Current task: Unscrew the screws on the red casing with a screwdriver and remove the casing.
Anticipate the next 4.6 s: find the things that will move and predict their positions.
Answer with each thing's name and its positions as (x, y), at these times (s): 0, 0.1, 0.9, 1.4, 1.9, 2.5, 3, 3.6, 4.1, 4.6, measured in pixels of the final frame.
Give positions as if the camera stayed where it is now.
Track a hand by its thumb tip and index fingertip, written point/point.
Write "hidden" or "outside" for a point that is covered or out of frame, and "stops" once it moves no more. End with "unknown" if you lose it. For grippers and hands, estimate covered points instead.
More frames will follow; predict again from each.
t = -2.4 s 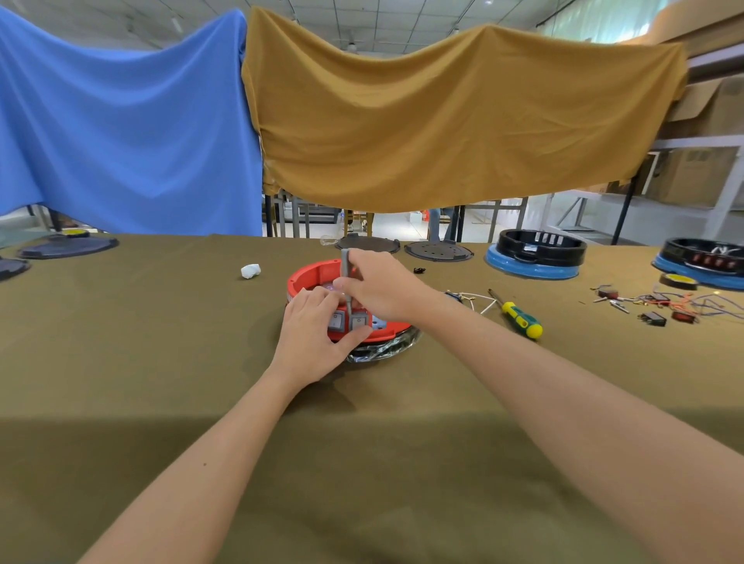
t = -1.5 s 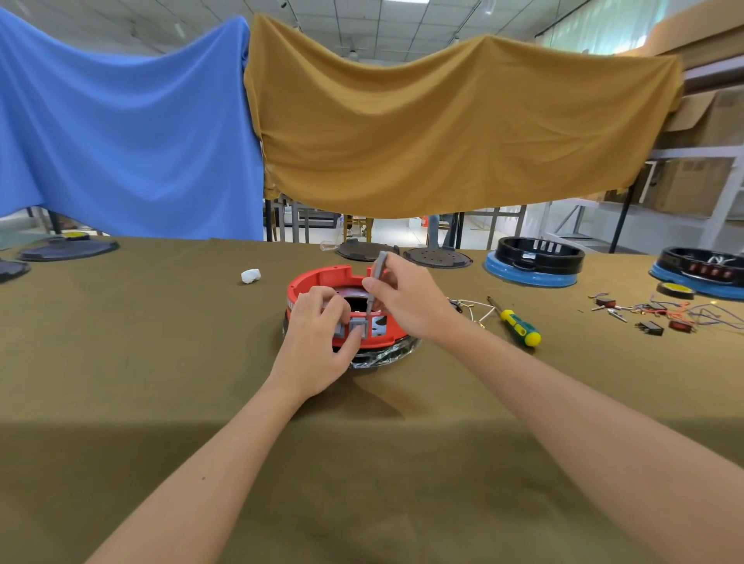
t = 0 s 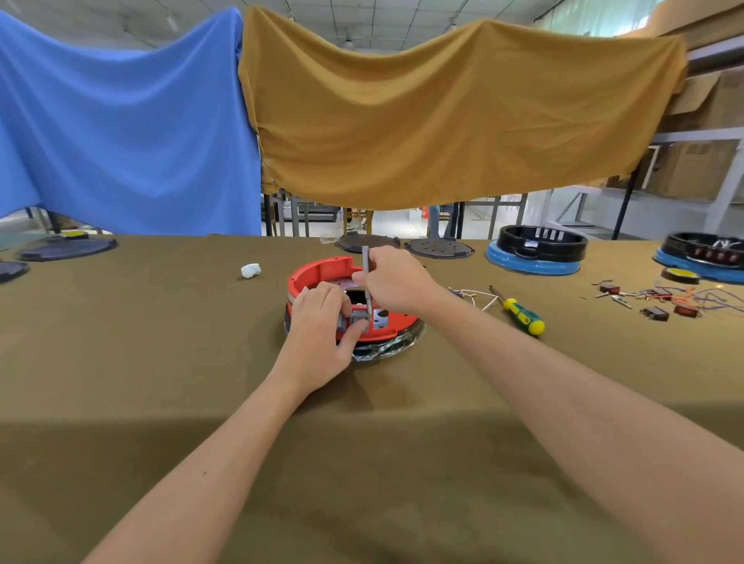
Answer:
slim gray metal pry tool: (367, 281) (369, 280) (349, 277) (378, 269) (376, 279) (375, 277) (367, 281) (374, 282) (380, 271) (351, 284)
left hand: (360, 320)/(345, 318) (360, 320)/(345, 317) (373, 324)/(349, 311) (363, 321)/(352, 305) (365, 321)/(349, 317) (362, 320)/(348, 318) (362, 322)/(349, 320) (362, 320)/(348, 318) (364, 322)/(347, 306) (373, 323)/(351, 307)
right hand: (356, 270)/(371, 279) (357, 269)/(373, 278) (340, 273)/(353, 281) (368, 261)/(373, 272) (367, 273)/(374, 282) (364, 266)/(373, 278) (354, 273)/(369, 284) (361, 270)/(370, 282) (370, 259)/(372, 269) (340, 276)/(358, 286)

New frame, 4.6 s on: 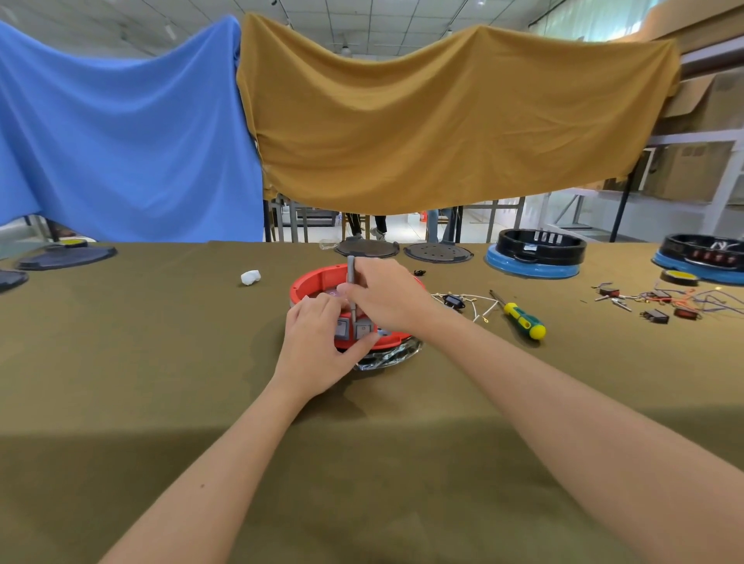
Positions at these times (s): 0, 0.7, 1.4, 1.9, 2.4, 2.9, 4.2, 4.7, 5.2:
round red casing on black base: (355, 316) (357, 314) (316, 322) stops
slim gray metal pry tool: (352, 291) (423, 305) (393, 335) (376, 336) (380, 334) (383, 334) hidden (382, 332) (379, 333)
small gray square switch: (363, 329) (371, 330) (383, 315) stops
small gray square switch: (342, 328) (351, 328) (370, 326) (371, 327) (370, 325) (369, 325) hidden (368, 324) (368, 325)
left hand: (374, 330)/(352, 314) (362, 325)/(362, 308) (381, 295)/(357, 318) stops
right hand: (341, 284)/(358, 293) (419, 298)/(419, 302) (398, 335)/(390, 333) (378, 337)/(375, 337) (377, 345)/(380, 336) (385, 336)/(380, 342) (383, 365)/(381, 324) (394, 357)/(391, 329) (381, 340)/(375, 338)

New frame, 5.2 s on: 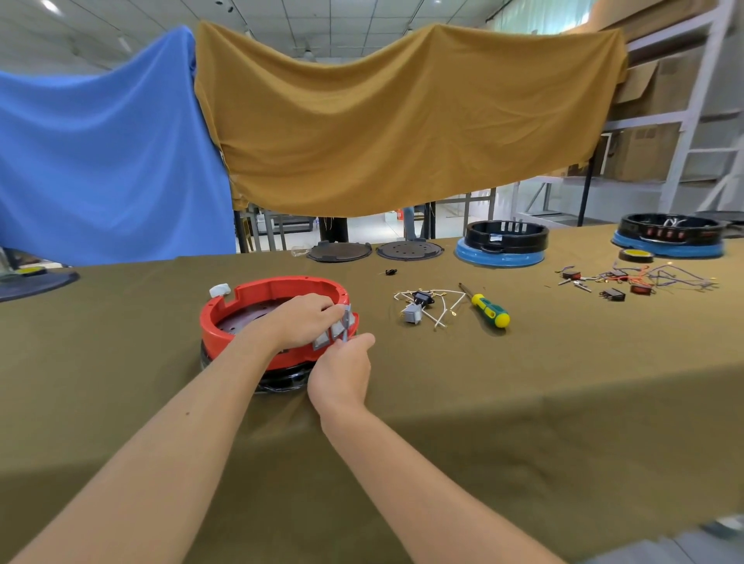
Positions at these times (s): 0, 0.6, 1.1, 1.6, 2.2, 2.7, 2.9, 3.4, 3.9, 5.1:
round red casing on black base: (278, 331) (280, 331) (278, 333) (278, 332) (279, 332) (278, 331) (280, 332) (284, 331) (287, 324) (303, 320)
slim gray metal pry tool: (345, 336) (347, 335) (354, 330) (355, 331) (357, 333) (378, 292) (372, 293) (421, 298) (456, 301) (374, 305)
small gray square switch: (348, 317) (348, 317) (347, 318) (347, 318) (348, 317) (349, 316) (351, 317) (381, 308) (420, 299) (438, 305)
small gray square switch: (336, 329) (337, 329) (337, 329) (336, 330) (337, 329) (337, 329) (338, 329) (332, 332) (326, 334) (320, 328)
left hand: (342, 301)/(325, 328) (343, 303)/(327, 331) (343, 302)/(329, 332) (344, 303)/(328, 328) (343, 302)/(322, 327) (341, 306)/(325, 327) (343, 306)/(328, 330) (345, 316)/(330, 326) (332, 316)/(328, 321) (326, 327)/(310, 324)
right hand: (348, 343)/(342, 341) (348, 339)/(344, 337) (360, 337)/(358, 337) (332, 338)/(342, 327) (364, 333)/(362, 338) (344, 318)/(359, 313) (346, 315)/(365, 320) (384, 315)/(401, 314) (414, 309)/(433, 308) (375, 291)/(362, 305)

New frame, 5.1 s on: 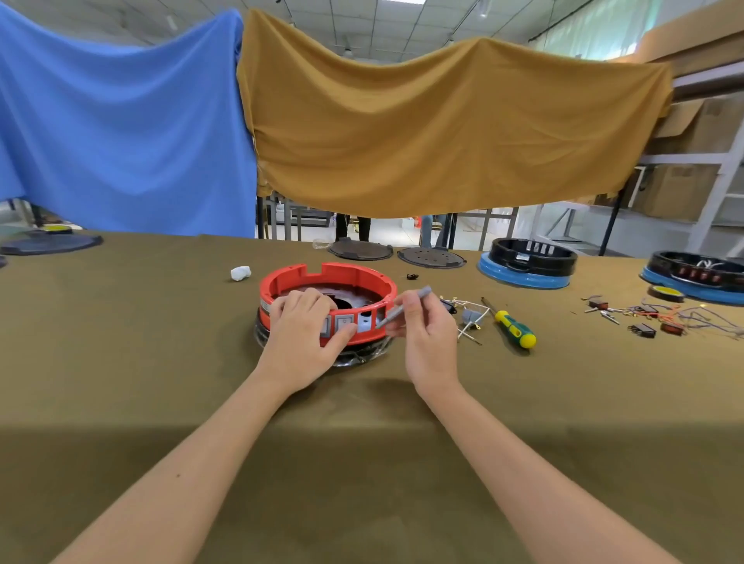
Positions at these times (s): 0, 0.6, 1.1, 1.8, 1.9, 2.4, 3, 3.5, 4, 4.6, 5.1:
slim gray metal pry tool: (403, 307) (372, 278) (367, 279) (343, 278) (352, 276) (355, 282) (349, 275) (339, 279) (334, 288) stops
right hand: (407, 293)/(392, 305) (360, 269)/(368, 279) (355, 268)/(363, 277) (328, 265)/(343, 271) (339, 262)/(350, 271) (342, 265)/(355, 278) (334, 262)/(345, 275) (321, 266)/(338, 278) (324, 273)/(343, 283) (315, 277)/(334, 283) (315, 281)/(335, 290)

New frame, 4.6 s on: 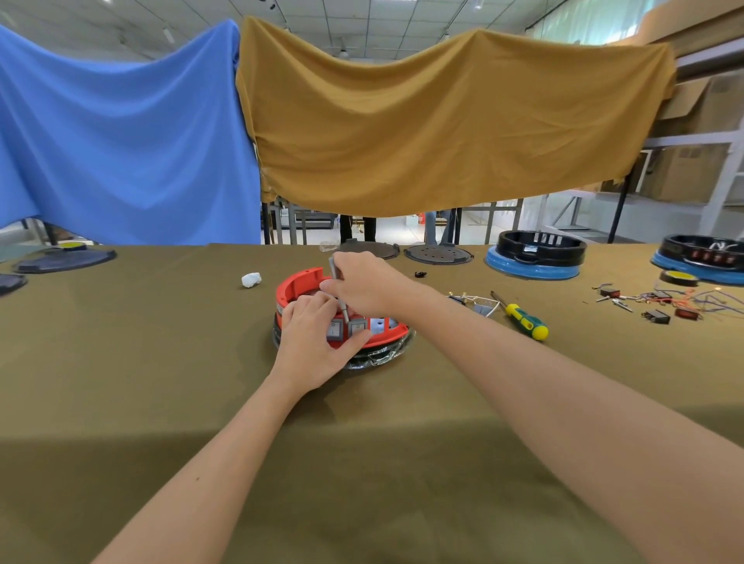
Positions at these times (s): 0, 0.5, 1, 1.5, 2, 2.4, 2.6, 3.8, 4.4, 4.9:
round red casing on black base: (343, 317) (343, 318) (346, 318) (344, 318) (348, 319) (346, 317) (346, 319) (309, 327) stops
slim gray metal pry tool: (339, 290) (343, 293) (334, 295) (338, 302) (335, 298) (335, 305) (333, 305) (389, 345) (370, 341) (377, 338)
small gray square switch: (357, 328) (357, 327) (359, 326) (357, 328) (358, 327) (358, 328) (358, 327) (377, 320) stops
left hand: (368, 326)/(352, 308) (368, 326)/(352, 309) (369, 327)/(354, 309) (370, 328)/(355, 307) (371, 327)/(352, 316) (374, 327)/(356, 315) (373, 326)/(355, 319) (373, 315)/(357, 322) (370, 312)/(360, 326) (368, 312)/(355, 329)
right hand: (325, 280)/(345, 286) (326, 284)/(346, 292) (316, 286)/(334, 292) (329, 293)/(345, 301) (318, 288)/(342, 301) (330, 294)/(340, 301) (330, 293)/(341, 303) (398, 346)/(386, 349) (367, 346)/(358, 343) (381, 344)/(378, 338)

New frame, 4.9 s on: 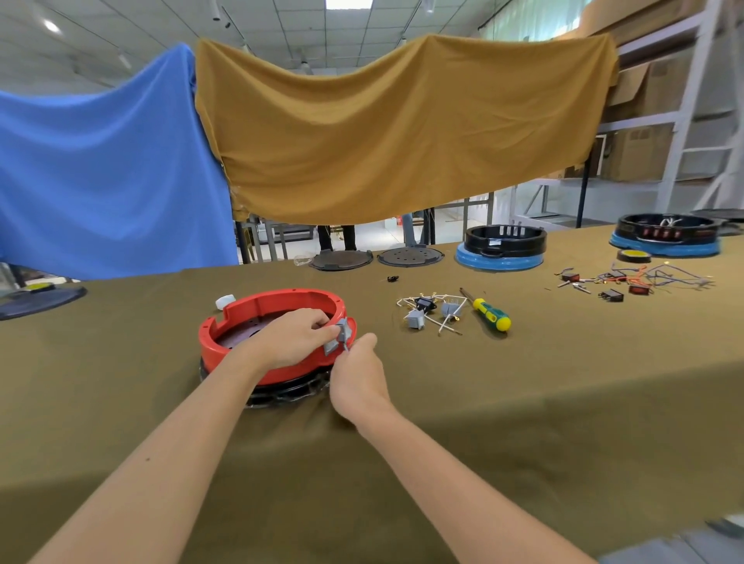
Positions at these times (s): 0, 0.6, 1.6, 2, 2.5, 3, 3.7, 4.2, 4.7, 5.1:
round red casing on black base: (278, 345) (279, 344) (279, 344) (294, 337) (292, 334) (295, 333) (334, 326) stops
slim gray metal pry tool: (346, 348) (349, 350) (395, 316) (425, 319) (454, 319) (406, 310) (407, 306) (365, 299) (358, 299) (340, 295)
small gray square switch: (344, 331) (346, 331) (359, 324) (387, 313) (422, 310) (431, 313) (431, 313) (431, 313) (431, 313) hidden
left hand: (336, 323)/(326, 341) (338, 324)/(329, 342) (340, 338)/(330, 345) (335, 337)/(338, 319) (330, 339)/(321, 334) (331, 336)/(325, 329) (341, 340)/(330, 333) (338, 337)/(331, 326) stops
right hand: (350, 353)/(347, 348) (351, 355)/(343, 361) (359, 328)/(379, 325) (387, 321)/(402, 317) (413, 318)/(432, 323) (406, 322)/(393, 326) (403, 296)/(392, 306) (355, 288)/(356, 302) (346, 290)/(349, 302) (324, 292)/(335, 303)

